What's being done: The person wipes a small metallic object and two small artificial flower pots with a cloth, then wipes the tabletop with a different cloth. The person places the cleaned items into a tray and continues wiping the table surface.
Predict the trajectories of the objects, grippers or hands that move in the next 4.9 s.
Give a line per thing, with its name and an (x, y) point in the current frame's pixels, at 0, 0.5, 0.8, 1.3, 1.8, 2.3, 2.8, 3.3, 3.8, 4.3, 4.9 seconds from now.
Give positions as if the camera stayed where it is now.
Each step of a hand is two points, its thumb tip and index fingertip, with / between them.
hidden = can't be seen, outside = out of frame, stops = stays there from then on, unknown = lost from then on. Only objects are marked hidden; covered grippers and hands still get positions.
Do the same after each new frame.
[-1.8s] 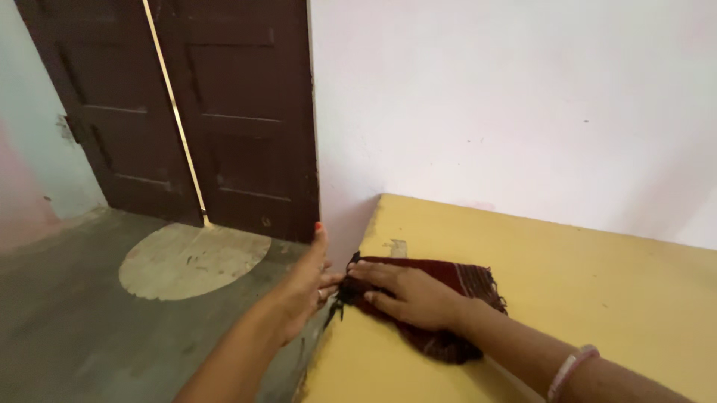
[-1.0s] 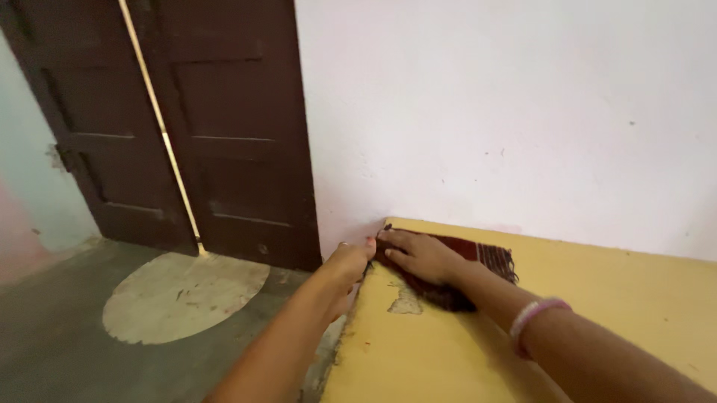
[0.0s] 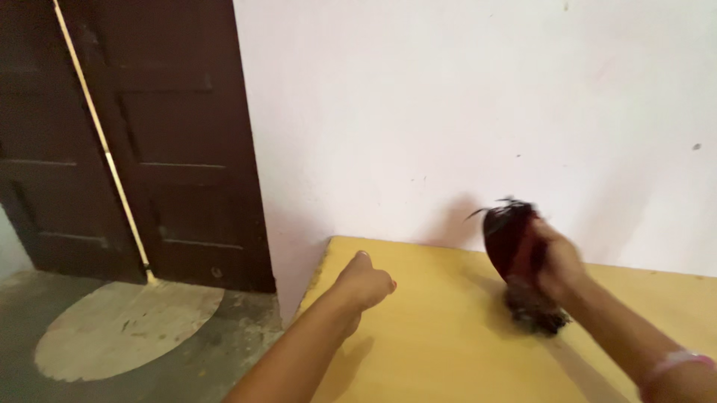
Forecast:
dark maroon frayed cloth: (520, 263) (617, 271) (531, 331) (443, 299) (483, 284) (575, 304) (547, 344) (517, 311) (611, 309) (647, 323) outside
left hand: (387, 286)/(362, 257) (457, 296)/(428, 260) (426, 316)/(413, 296) (431, 359)/(387, 274) (430, 364)/(386, 304) (431, 357)/(385, 304) (426, 353)/(382, 307) (426, 360)/(392, 311) (419, 364)/(386, 313) (429, 361)/(403, 312) (666, 343)/(624, 314)
right hand: (536, 220)/(521, 214) (622, 195)/(601, 206) (492, 328)/(482, 290) (400, 287)/(393, 268) (442, 263)/(447, 250) (532, 274)/(540, 264) (521, 346)/(503, 298) (467, 308)/(449, 295) (556, 277)/(558, 273) (653, 257)/(645, 264) outside

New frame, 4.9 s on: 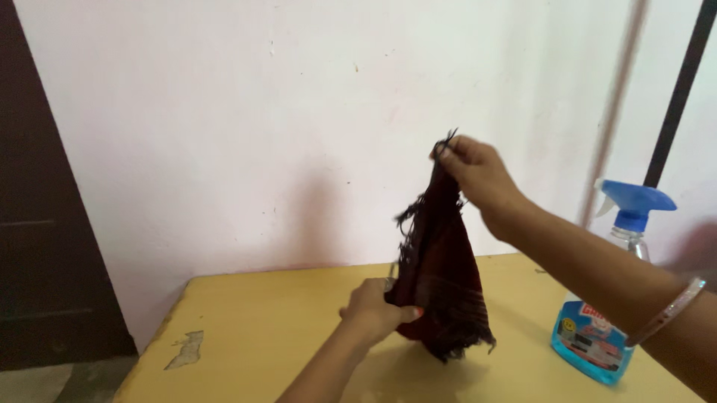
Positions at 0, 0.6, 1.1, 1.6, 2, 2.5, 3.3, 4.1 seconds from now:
dark maroon frayed cloth: (441, 269) (415, 313) (426, 315) (421, 337) (408, 292) (384, 187) (374, 376) (353, 314)
left hand: (419, 316)/(402, 299) (404, 238)/(394, 244) (436, 317)/(422, 301) (342, 222)/(343, 247) (421, 147)/(418, 163) (271, 81)/(278, 96) (259, 372)/(260, 338) (257, 377)/(233, 330)
right hand: (440, 153)/(431, 162) (440, 207)/(431, 218) (454, 216)/(442, 223) (484, 281)/(476, 281) (416, 319)/(408, 288) (476, 205)/(469, 198) (362, 353)/(385, 313) (338, 309)/(337, 287)

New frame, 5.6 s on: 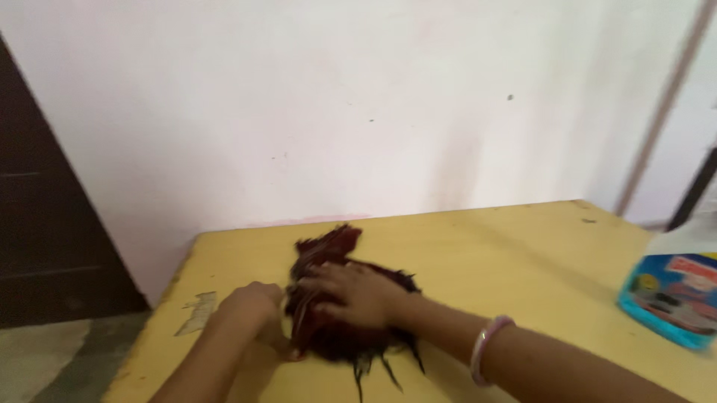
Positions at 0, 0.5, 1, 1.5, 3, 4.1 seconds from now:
dark maroon frayed cloth: (347, 305) (441, 255) (551, 372) outside outside outside
left hand: (291, 360)/(271, 316) (294, 363)/(264, 323) (299, 359)/(290, 311) (358, 356)/(358, 352) outside/(376, 372) outside/(362, 344)
right hand: (319, 312)/(303, 280) (427, 250)/(422, 226) (556, 349)/(497, 285) outside outside outside

